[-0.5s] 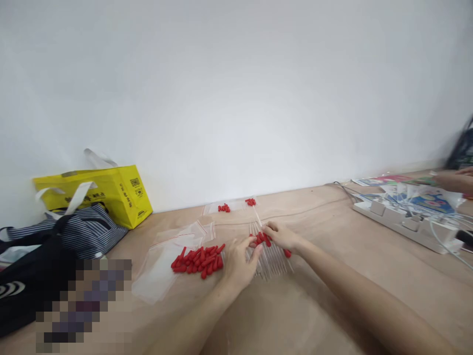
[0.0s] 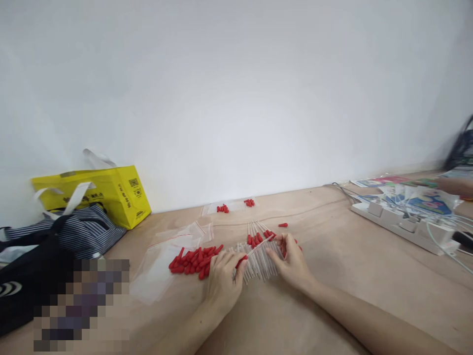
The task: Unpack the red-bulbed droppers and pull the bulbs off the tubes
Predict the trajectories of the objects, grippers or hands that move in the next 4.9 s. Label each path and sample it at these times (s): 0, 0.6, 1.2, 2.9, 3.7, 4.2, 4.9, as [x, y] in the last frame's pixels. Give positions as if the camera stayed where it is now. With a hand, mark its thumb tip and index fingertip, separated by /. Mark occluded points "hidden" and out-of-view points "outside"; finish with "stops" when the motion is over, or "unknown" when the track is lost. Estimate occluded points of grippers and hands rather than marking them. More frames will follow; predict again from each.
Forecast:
clear dropper tube: [259, 247] [237, 244] [242, 273] hidden hidden hidden hidden
red dropper bulb: [242, 259] [246, 259] [251, 274] hidden hidden hidden hidden
clear dropper tube: hidden [263, 228] [263, 228] hidden [268, 227] [253, 271] [249, 290]
red dropper bulb: hidden [274, 236] [274, 236] hidden hidden [267, 274] [259, 291]
left hand: [245, 261]/[249, 260] [241, 257]/[242, 253] [238, 270]/[243, 273] [255, 248]/[257, 248] [234, 262]/[235, 263] [250, 276]/[257, 269] [239, 289]/[241, 294]
right hand: [270, 247]/[274, 239] [246, 265]/[242, 255] [256, 275]/[253, 280] [279, 228]/[282, 231] [265, 227]/[272, 230] [259, 271]/[263, 274] [259, 294]/[260, 297]

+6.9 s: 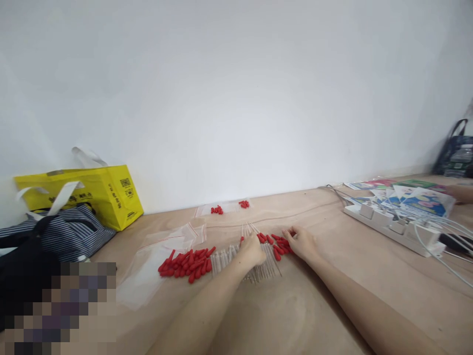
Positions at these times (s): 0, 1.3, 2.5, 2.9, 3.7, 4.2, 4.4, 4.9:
clear dropper tube: hidden [255, 231] [232, 288] [239, 254] hidden hidden hidden hidden
red dropper bulb: hidden [263, 239] [257, 289] [277, 234] hidden hidden hidden hidden
clear dropper tube: hidden hidden [251, 230] [251, 230] [251, 230] [251, 230] [238, 240] [234, 290]
red dropper bulb: hidden hidden [259, 239] [259, 239] [259, 239] [259, 239] [253, 244] [244, 289]
left hand: [259, 257]/[262, 247] [224, 282]/[219, 292] [223, 289]/[229, 292] [239, 252]/[246, 252] [255, 251]/[260, 248] [220, 278]/[223, 281] [223, 277]/[229, 267] [232, 288]/[234, 293]
right hand: [285, 231]/[287, 238] [257, 231]/[261, 234] [252, 288]/[258, 294] [273, 231]/[275, 238] [269, 231]/[270, 235] [258, 229]/[261, 232] [255, 247]/[255, 249] [244, 290]/[242, 291]

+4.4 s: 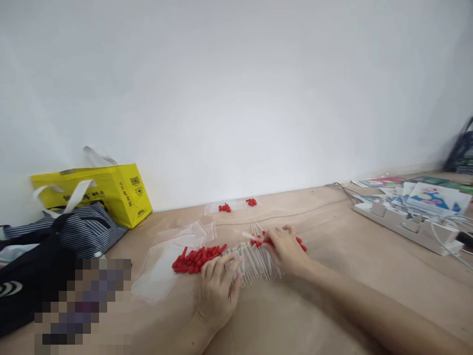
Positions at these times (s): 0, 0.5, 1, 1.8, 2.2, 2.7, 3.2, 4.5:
clear dropper tube: [250, 237] [249, 285] [251, 293] [259, 241] hidden hidden hidden hidden
red dropper bulb: [265, 241] [259, 284] [262, 292] [293, 226] hidden hidden hidden hidden
clear dropper tube: hidden [260, 227] [260, 227] [260, 227] [260, 227] [260, 227] hidden [253, 282]
red dropper bulb: hidden [267, 236] [267, 236] [267, 236] [267, 236] [267, 236] hidden [267, 282]
left hand: [238, 273]/[243, 262] [247, 283]/[249, 288] [250, 288]/[250, 295] [259, 241]/[266, 240] [278, 246]/[279, 245] [257, 241]/[259, 241] [230, 262]/[233, 265] [242, 276]/[246, 281]
right hand: [267, 244]/[267, 246] [258, 285]/[256, 287] [263, 294]/[267, 299] [288, 223]/[290, 230] [280, 226]/[284, 230] [280, 220]/[282, 226] unknown

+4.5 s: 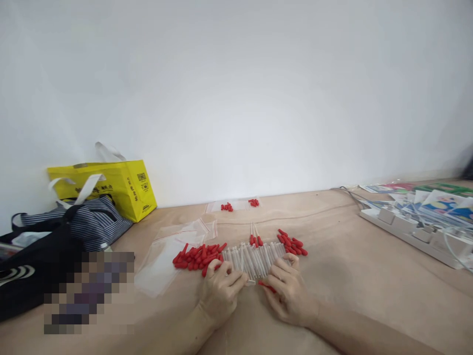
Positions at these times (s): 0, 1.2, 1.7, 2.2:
left hand: [240, 276]/[244, 281] [273, 256]/[274, 249] [252, 234]/[247, 234] [249, 228]/[245, 227]
right hand: [267, 285]/[266, 289] [296, 228]/[294, 236] stops

